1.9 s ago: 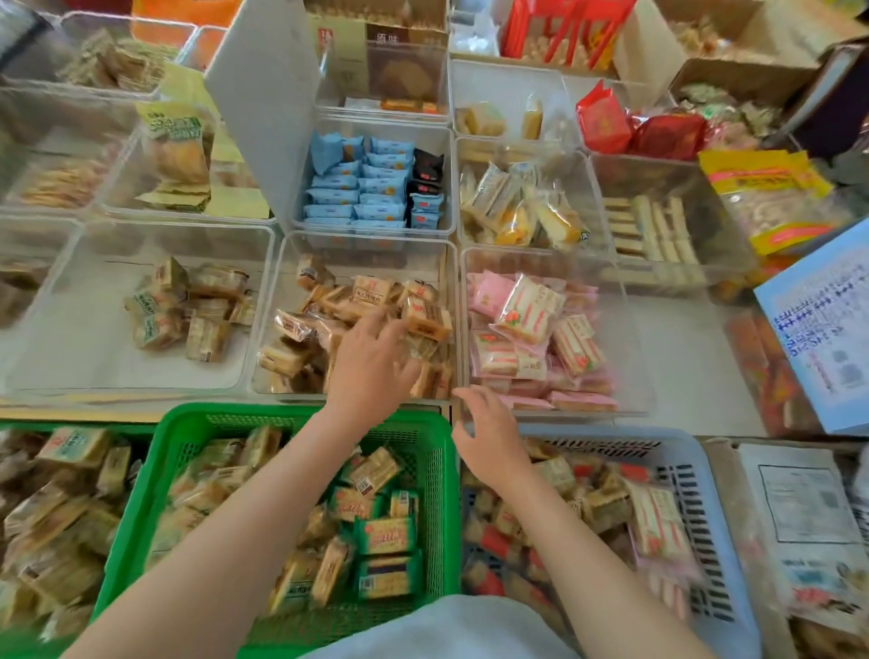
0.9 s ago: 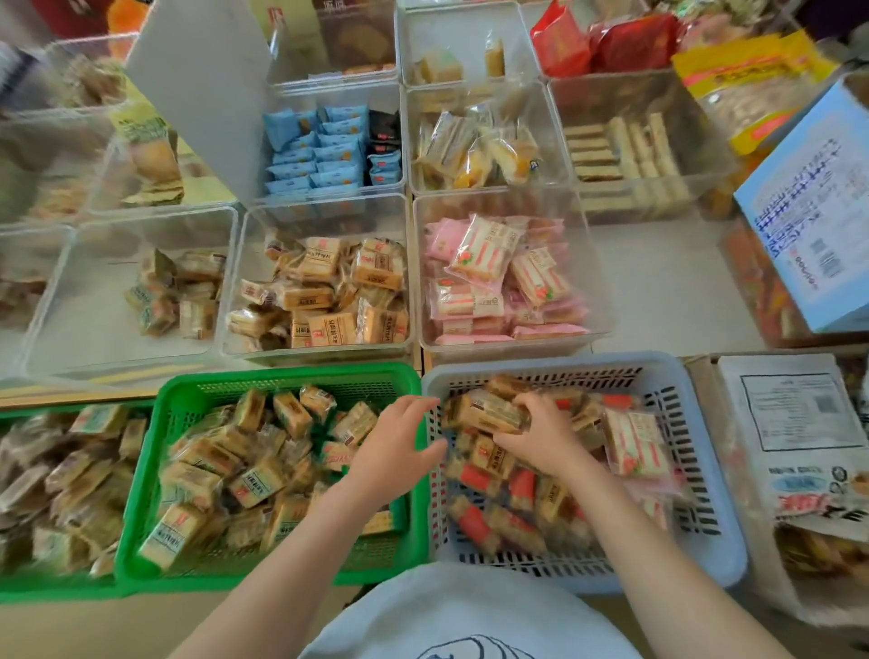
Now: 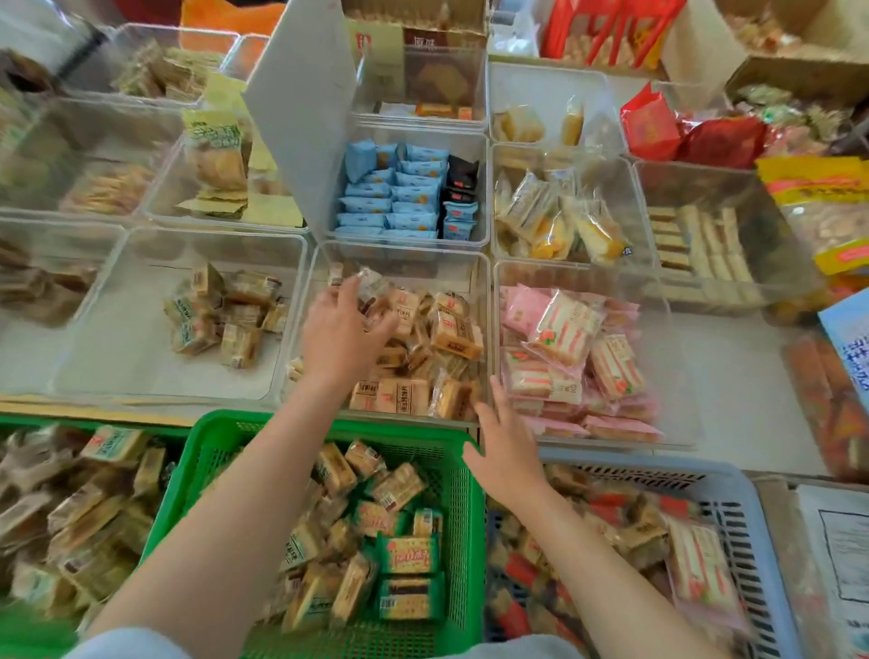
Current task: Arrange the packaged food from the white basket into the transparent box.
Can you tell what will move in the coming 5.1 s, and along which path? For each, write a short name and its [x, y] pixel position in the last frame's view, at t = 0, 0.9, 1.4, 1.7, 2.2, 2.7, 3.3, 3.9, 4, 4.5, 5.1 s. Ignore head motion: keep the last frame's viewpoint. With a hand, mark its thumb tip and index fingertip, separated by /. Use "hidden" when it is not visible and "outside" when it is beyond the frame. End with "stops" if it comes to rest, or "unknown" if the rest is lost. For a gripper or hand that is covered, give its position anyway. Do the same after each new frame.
brown wrapped cake packet: hidden [590, 535] [595, 538] [487, 451] [405, 286] [441, 278] stops
brown wrapped cake packet: hidden [614, 562] [614, 562] [614, 562] hidden hidden [592, 539] [504, 460] [467, 421] [431, 282] [417, 299]
left hand: [396, 313]/[356, 278] [562, 540]/[552, 503] [583, 565]/[574, 484] [505, 485]/[470, 430] [420, 312]/[405, 278] [489, 449]/[491, 437] [530, 552]/[531, 546] [518, 498]/[489, 438] [487, 462]/[452, 412] [450, 300]/[438, 264] [489, 501]/[489, 496]
right hand: [465, 439]/[473, 403] [651, 564]/[627, 505] [601, 537]/[605, 517] [552, 416]/[546, 415] [470, 453]/[471, 399] [503, 426]/[497, 394] [586, 574]/[604, 516] [542, 460]/[507, 472] [526, 431]/[512, 417] [488, 460]/[495, 389] [557, 482]/[549, 471]

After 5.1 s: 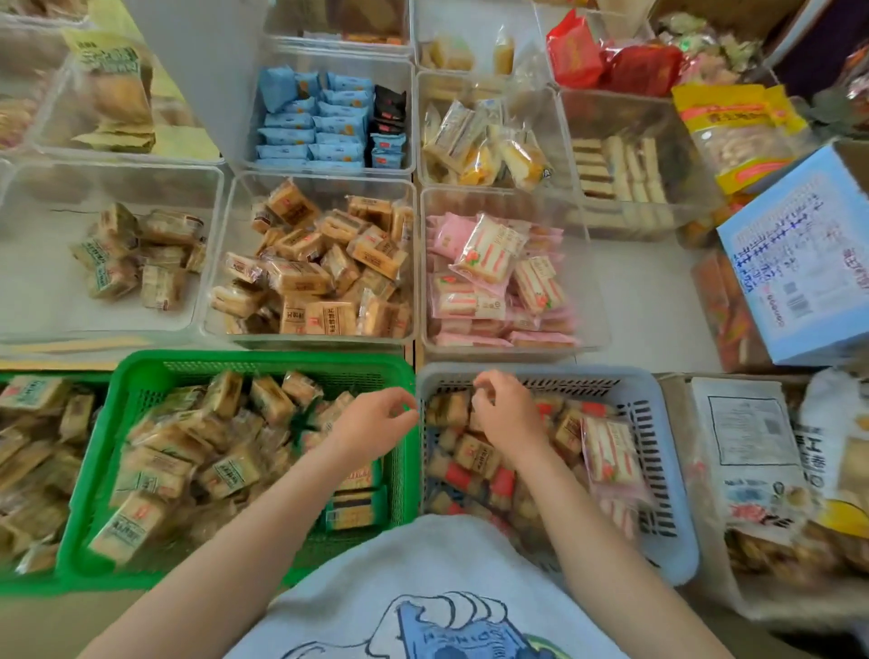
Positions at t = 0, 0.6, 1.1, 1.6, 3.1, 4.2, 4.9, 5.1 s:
brown wrapped cake packet: [477, 455] [475, 457] [451, 390] [308, 249] [269, 243] stops
brown wrapped cake packet: hidden [537, 452] hidden hidden [497, 444] [314, 253] stops
left hand: [417, 409]/[419, 406] [421, 475]/[423, 476] [449, 415]/[442, 375] [323, 268]/[326, 277] [499, 461]/[483, 423] [364, 317]/[355, 288] [479, 437]/[474, 429] [486, 443]/[486, 431]
right hand: [481, 389]/[474, 382] [486, 481]/[497, 444] [473, 382]/[461, 385] [422, 366]/[428, 349] [515, 429]/[521, 417] [406, 362]/[415, 306] [521, 466]/[547, 435] [528, 452]/[546, 439]

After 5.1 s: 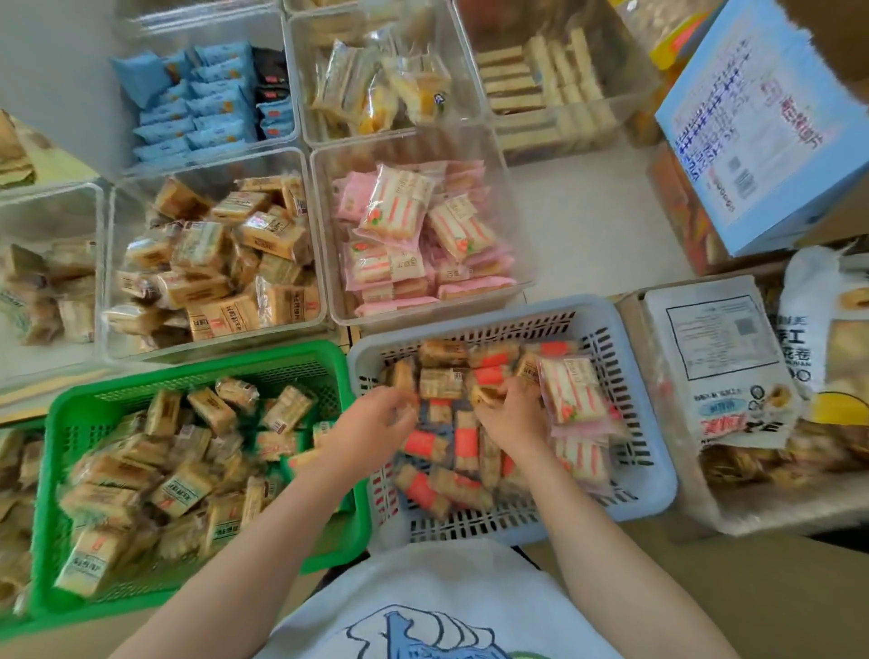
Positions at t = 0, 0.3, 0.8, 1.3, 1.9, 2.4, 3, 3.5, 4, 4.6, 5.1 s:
brown wrapped cake packet: [489, 394] [426, 372] [282, 290] [212, 204] [195, 195] stops
brown wrapped cake packet: hidden hidden hidden hidden hidden hidden [471, 366] [244, 301] [201, 209] [223, 230] [223, 230]
brown wrapped cake packet: [443, 353] [443, 353] [443, 353] [443, 353] [443, 353] [443, 353] [443, 353] [443, 353] [443, 353] [443, 353] [420, 363]
left hand: [413, 405]/[417, 392] [424, 399]/[412, 338] [255, 319]/[228, 275] [231, 249]/[180, 203] [335, 363]/[322, 326] [388, 368]/[372, 306] [421, 367]/[394, 309] [270, 320]/[240, 278] [270, 269]/[230, 224] [355, 355]/[339, 291] [364, 364]/[345, 292]
right hand: [476, 403]/[499, 385] [429, 331]/[429, 349] [299, 282]/[308, 292] [331, 337]/[325, 281] [359, 392]/[354, 361] [522, 403]/[519, 345] [485, 353]/[459, 360] [341, 323]/[338, 286] [343, 352]/[340, 300] [435, 372]/[444, 338] [421, 372]/[429, 361]

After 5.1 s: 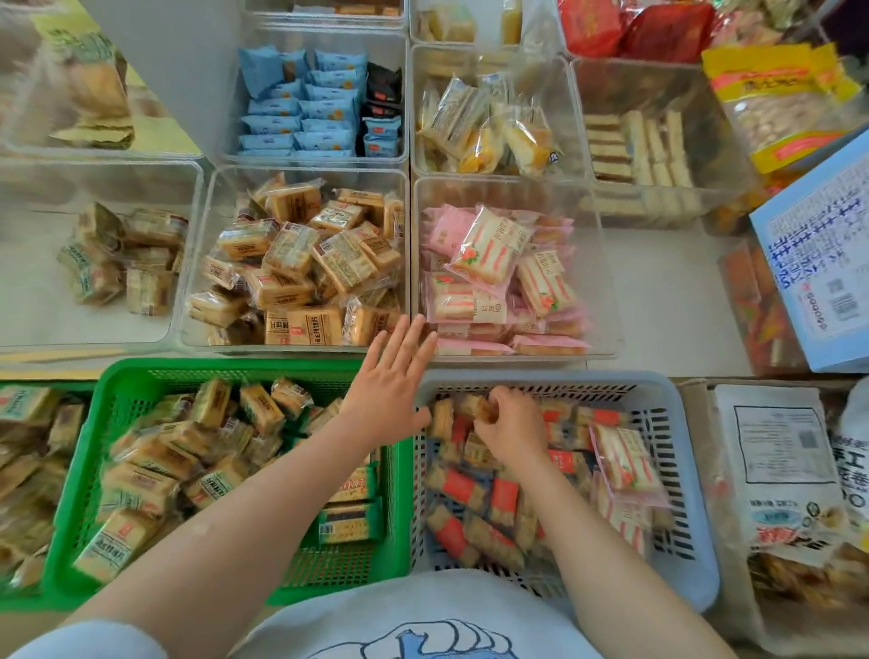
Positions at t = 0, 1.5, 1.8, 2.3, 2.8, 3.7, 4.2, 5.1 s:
brown wrapped cake packet: [475, 408] [290, 239] [290, 239] [290, 239] [290, 239] [290, 239] [290, 239] hidden
brown wrapped cake packet: [443, 419] [443, 419] [452, 413] [438, 416] [371, 296] [379, 286] stops
brown wrapped cake packet: [479, 451] [479, 451] [479, 451] [479, 451] [479, 451] [479, 451] [483, 462] [281, 196]
left hand: [434, 403]/[431, 329] [367, 350]/[359, 324] [405, 411]/[392, 374] [412, 435]/[400, 382] [365, 327]/[359, 288] [428, 412]/[426, 373] [458, 460]/[460, 412] [300, 233]/[288, 206]
right hand: [479, 419]/[489, 410] [401, 326]/[384, 329] [454, 410]/[458, 417] [448, 405]/[452, 416] [423, 365]/[430, 335] [492, 456]/[498, 422] [500, 443]/[504, 432] [404, 377]/[410, 325]

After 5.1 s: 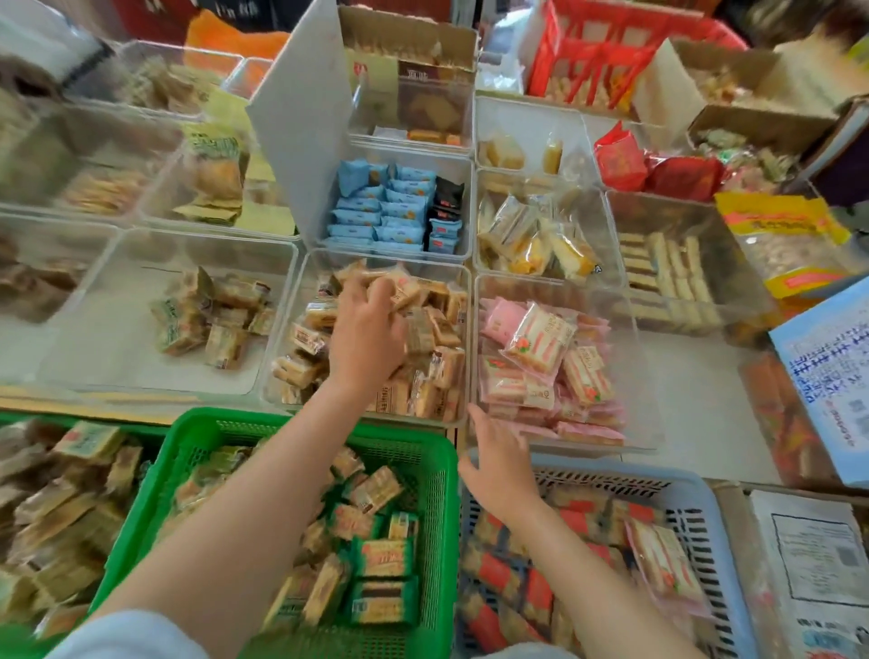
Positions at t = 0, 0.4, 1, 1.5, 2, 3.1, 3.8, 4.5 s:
pink strawberry snack packet: [665, 561] [665, 561] [666, 551] [666, 544] [594, 460] [569, 361] stops
pink strawberry snack packet: [668, 639] [668, 639] [668, 639] [668, 639] [668, 639] [652, 624] [625, 384] [616, 356]
left hand: [397, 315]/[390, 293] [440, 369]/[431, 326] [564, 544]/[560, 523] [609, 568]/[610, 563] [568, 471]/[550, 444] [606, 595]/[600, 572] [531, 496]/[524, 434] [529, 495]/[523, 434]
right hand: [464, 451]/[471, 402] [466, 450]/[469, 400] [637, 566]/[667, 543] [690, 562]/[682, 554] [616, 472]/[608, 464] [638, 651]/[651, 635] [659, 395]/[635, 412] [579, 483]/[567, 479]

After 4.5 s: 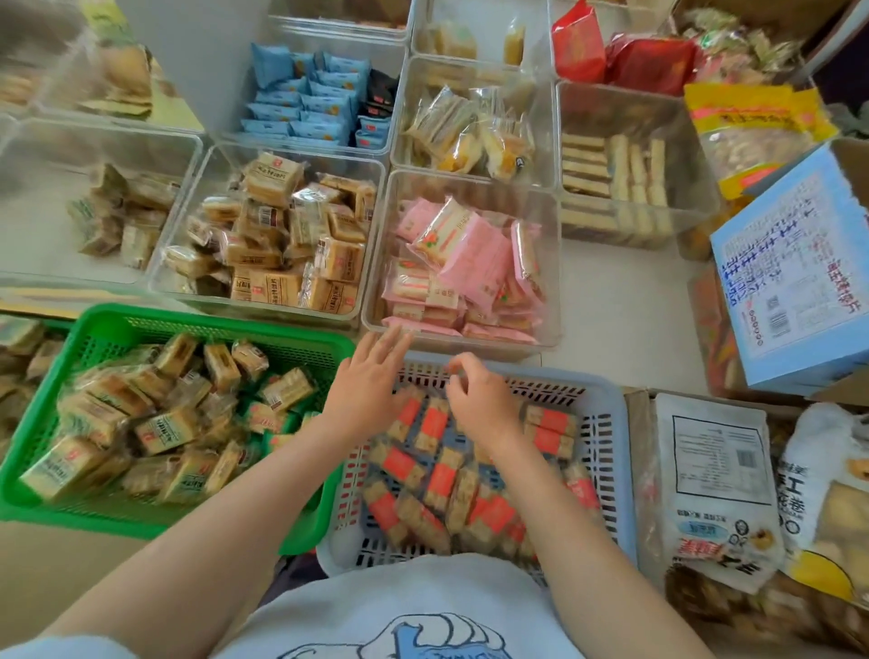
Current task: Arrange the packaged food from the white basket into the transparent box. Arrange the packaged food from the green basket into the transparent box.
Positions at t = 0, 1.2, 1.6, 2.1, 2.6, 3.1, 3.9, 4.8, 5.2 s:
green-label cake packet: hidden [247, 471] [228, 380] [172, 322] [157, 278] [133, 280] stops
green-label cake packet: hidden hidden hidden hidden hidden hidden [76, 313] [62, 260] [62, 260]
green-label cake packet: hidden hidden hidden hidden hidden hidden hidden [95, 376] [75, 347]
left hand: [408, 386]/[407, 327] [127, 409]/[149, 402] [162, 358]/[175, 334] [94, 303]/[103, 293] [108, 267]/[115, 258] [90, 300]/[101, 279] [74, 342]/[76, 289] [55, 357]/[77, 347] [43, 373]/[43, 321]
right hand: [455, 373]/[446, 371] [229, 448]/[224, 448] [185, 383]/[214, 327] [168, 304]/[183, 289] [181, 331]/[192, 295] [155, 339]/[164, 316] [88, 297]/[104, 297] [76, 376]/[100, 354] [75, 320]/[103, 320]

